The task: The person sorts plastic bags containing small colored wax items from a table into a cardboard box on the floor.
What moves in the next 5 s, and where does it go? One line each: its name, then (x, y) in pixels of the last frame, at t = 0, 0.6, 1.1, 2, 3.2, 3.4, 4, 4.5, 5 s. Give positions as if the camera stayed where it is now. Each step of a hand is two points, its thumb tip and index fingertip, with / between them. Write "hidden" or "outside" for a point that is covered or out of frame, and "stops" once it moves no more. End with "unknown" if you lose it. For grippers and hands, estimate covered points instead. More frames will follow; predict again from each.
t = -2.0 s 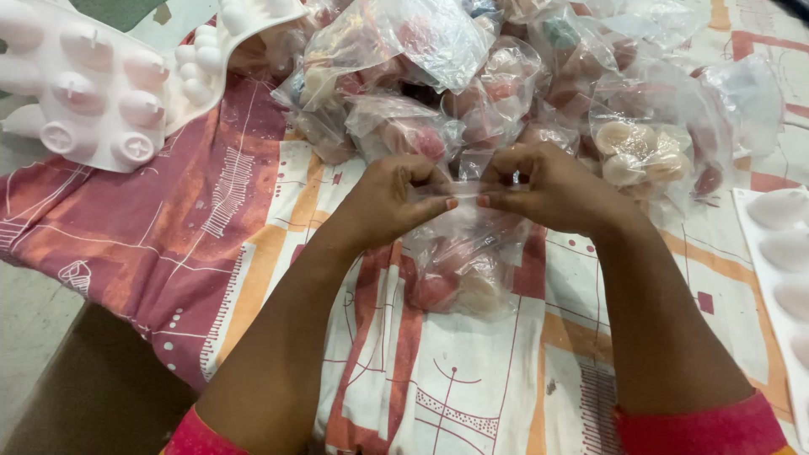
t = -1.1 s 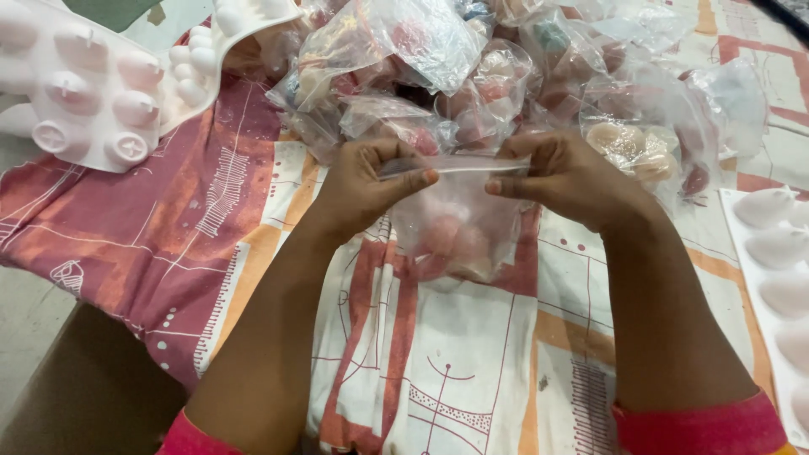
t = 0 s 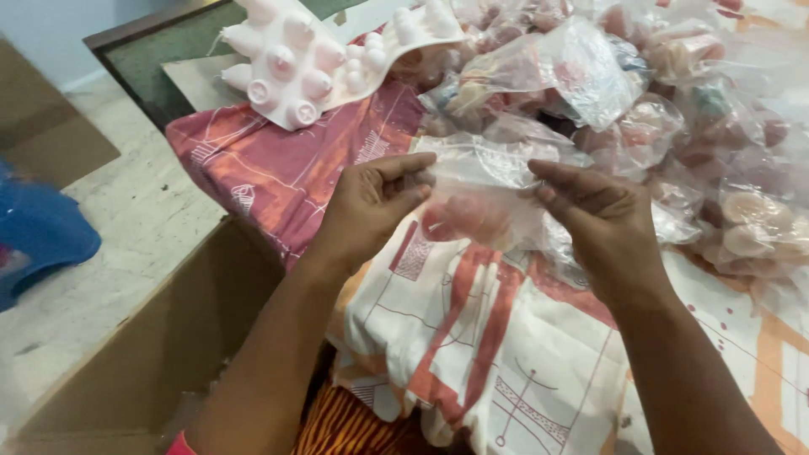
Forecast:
clear bag of pink and cream wax pieces: (478, 200) (251, 265) (251, 331) hidden hidden hidden hidden hidden hidden
small clear bag of pale pink wax pieces: hidden hidden hidden hidden (645, 171) (664, 167) (618, 131) (366, 117) (183, 302)
left hand: (427, 193)/(433, 159) (174, 247)/(197, 251) (239, 329)/(239, 310) (218, 405)/(214, 403) (653, 107)/(652, 92) (634, 148)/(618, 153) (588, 99)/(569, 120) (326, 87)/(321, 104) (173, 304)/(152, 284)
right hand: (540, 198)/(535, 168) (271, 226)/(284, 243) (272, 303)/(288, 283) (224, 313)/(243, 292) (684, 151)/(688, 158) (715, 114)/(719, 103) (664, 118)/(707, 114) (402, 111)/(402, 78) (193, 283)/(207, 286)

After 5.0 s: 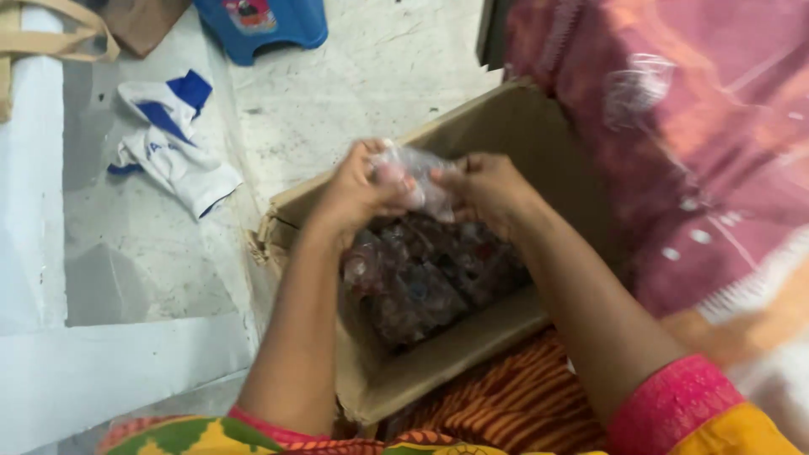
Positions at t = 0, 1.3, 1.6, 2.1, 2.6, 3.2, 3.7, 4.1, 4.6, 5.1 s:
small clear bag of pale pink wax pieces: (415, 181) (423, 240) hidden hidden hidden hidden hidden hidden hidden hidden
left hand: (410, 180)/(392, 143) (424, 266)/(414, 234) (431, 228)/(433, 196) (728, 143)/outside outside outside outside unknown
right hand: (436, 166)/(441, 175) (445, 264)/(430, 227) (454, 229)/(452, 195) (738, 146)/outside unknown

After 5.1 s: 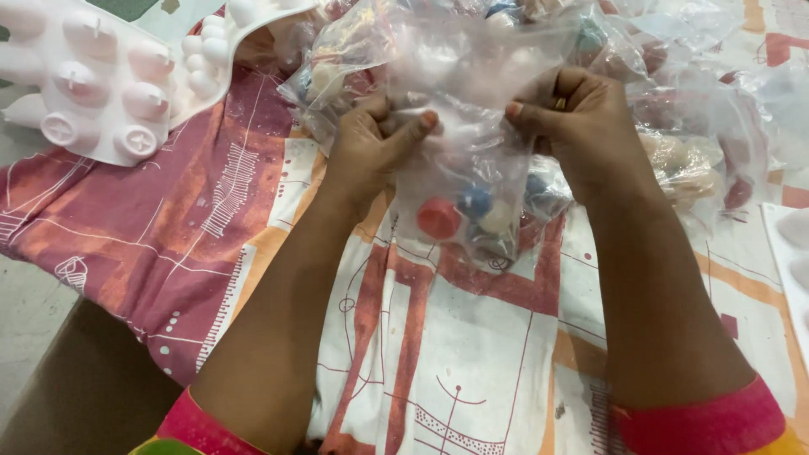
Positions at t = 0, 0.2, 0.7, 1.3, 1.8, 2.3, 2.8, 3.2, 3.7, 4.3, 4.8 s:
clear bag of red, blue and white wax pieces: (463, 171) (477, 172) (508, 207) (526, 231) (526, 189) (495, 182) (496, 176) (489, 164) (501, 178) (493, 171) (497, 170)
left hand: (429, 120)/(426, 106) (454, 158)/(454, 147) (480, 192)/(474, 187) (459, 190)/(482, 181) (498, 188)/(495, 140) (482, 161)/(481, 119) (487, 170)/(462, 104) (473, 158)/(469, 137) (474, 170)/(475, 160) (468, 162)/(479, 162) (467, 220)/(475, 196)
right hand: (507, 113)/(515, 112) (525, 97)/(533, 91) (546, 209)/(555, 205) (574, 200)/(571, 194) (648, 159)/(613, 174) (525, 170)/(513, 140) (518, 176)/(537, 118) (515, 169)/(524, 143) (543, 161)/(532, 140) (544, 163)/(533, 135) (543, 192)/(533, 139)

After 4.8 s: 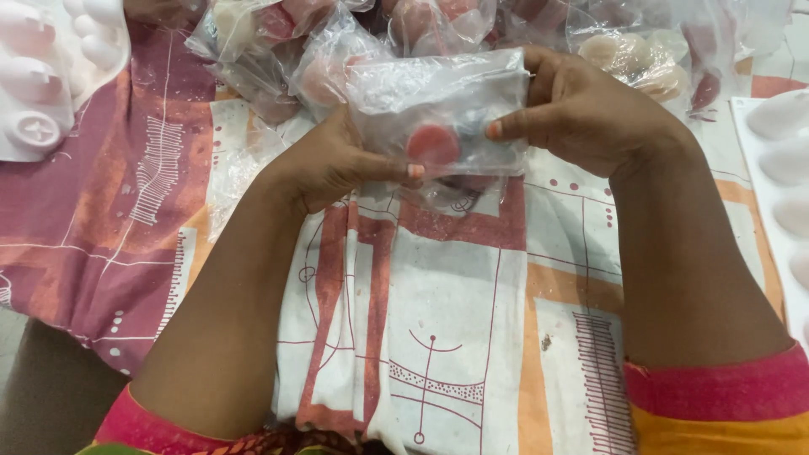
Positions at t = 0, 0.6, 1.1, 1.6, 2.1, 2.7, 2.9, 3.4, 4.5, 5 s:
clear bag of red, blue and white wax pieces: (440, 116) (447, 114) (446, 120) (440, 133) (428, 138) (443, 134) (446, 143) (441, 140) (445, 154) (433, 127)
left hand: (415, 177)/(422, 149) (417, 167)/(439, 139) (412, 113)/(424, 130) (419, 120)/(418, 102) (394, 97)/(399, 86) (386, 94)/(402, 78) (377, 114)/(388, 102) (393, 103)/(385, 73) (373, 130)/(393, 121) (403, 114)/(380, 64)
right hand: (491, 133)/(476, 74) (502, 124)/(488, 67) (498, 110)/(482, 71) (499, 68)/(482, 90) (489, 99)/(471, 47) (505, 56)/(496, 47) (525, 67)/(514, 55) (484, 95)/(502, 58) (531, 123)/(499, 107) (481, 118)/(487, 68)

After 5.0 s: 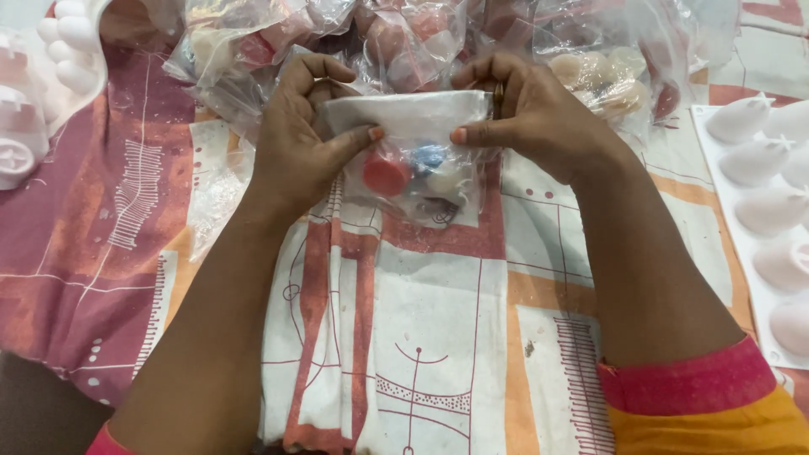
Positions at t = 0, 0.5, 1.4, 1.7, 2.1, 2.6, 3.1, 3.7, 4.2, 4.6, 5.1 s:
clear bag of red, blue and white wax pieces: (411, 145) (405, 115) (388, 73) (374, 112) (151, 283) outside (247, 453) hidden hidden hidden hidden
zip bag of red and pink wax pieces: (312, 79) (312, 79) (312, 79) (312, 79) (312, 79) (312, 79) (312, 79) (312, 79) (312, 79) (324, 155) (326, 185)
small empty clear plastic bag: (219, 202) (219, 202) (219, 202) (219, 202) (219, 202) (219, 202) (219, 202) (219, 202) (219, 202) (221, 172) (126, 212)
left hand: (381, 134)/(356, 87) (358, 116)/(357, 78) (330, 98)/(338, 59) (334, 86)/(322, 49) (156, 303)/(78, 236) outside outside outside (232, 273)/(190, 226) (190, 178)/(195, 179) (335, 170)/(283, 106)
right hand: (456, 136)/(460, 88) (451, 76)/(473, 77) (425, 92)/(417, 63) (397, 144)/(395, 116) (221, 334)/(203, 256) outside (260, 433)/(259, 419) outside (266, 238)/(242, 205) (379, 142)/(384, 110) (381, 172)/(379, 148)

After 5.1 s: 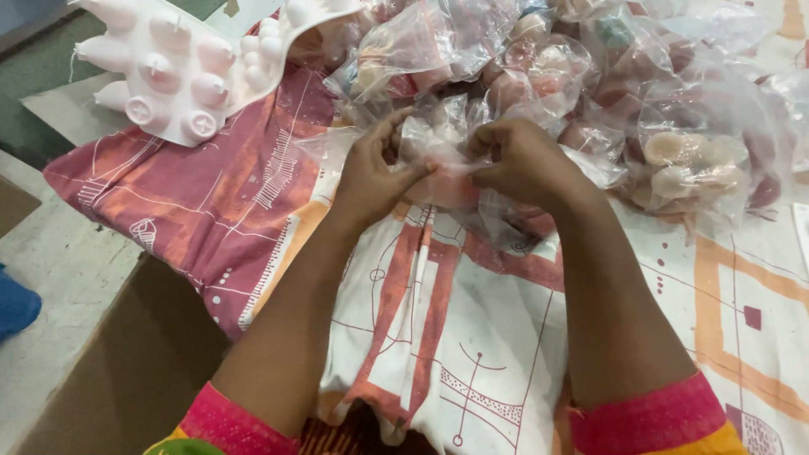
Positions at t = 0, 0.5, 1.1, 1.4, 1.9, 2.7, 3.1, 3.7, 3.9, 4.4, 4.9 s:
zip bag of red and pink wax pieces: (440, 171) (428, 164) (421, 147) (429, 145) (408, 143) (411, 160) (408, 160) (399, 171) (402, 174) (384, 174) (155, 357)
left hand: (438, 169)/(409, 109) (399, 158)/(407, 137) (381, 125)/(373, 101) (385, 124)/(376, 98) (373, 122)/(352, 81) (377, 126)/(363, 129) (369, 123)/(351, 107) (387, 147)/(364, 143) (392, 160)/(368, 151) (370, 147)/(355, 150) (128, 325)/(127, 317)
right hand: (475, 179)/(478, 158) (449, 159)/(462, 148) (473, 100)/(478, 104) (483, 88)/(494, 70) (463, 120)/(485, 101) (469, 122)/(468, 118) (464, 127)/(460, 118) (442, 150)/(432, 155) (444, 147)/(433, 149) (393, 203)/(392, 136) (207, 345)/(184, 317)

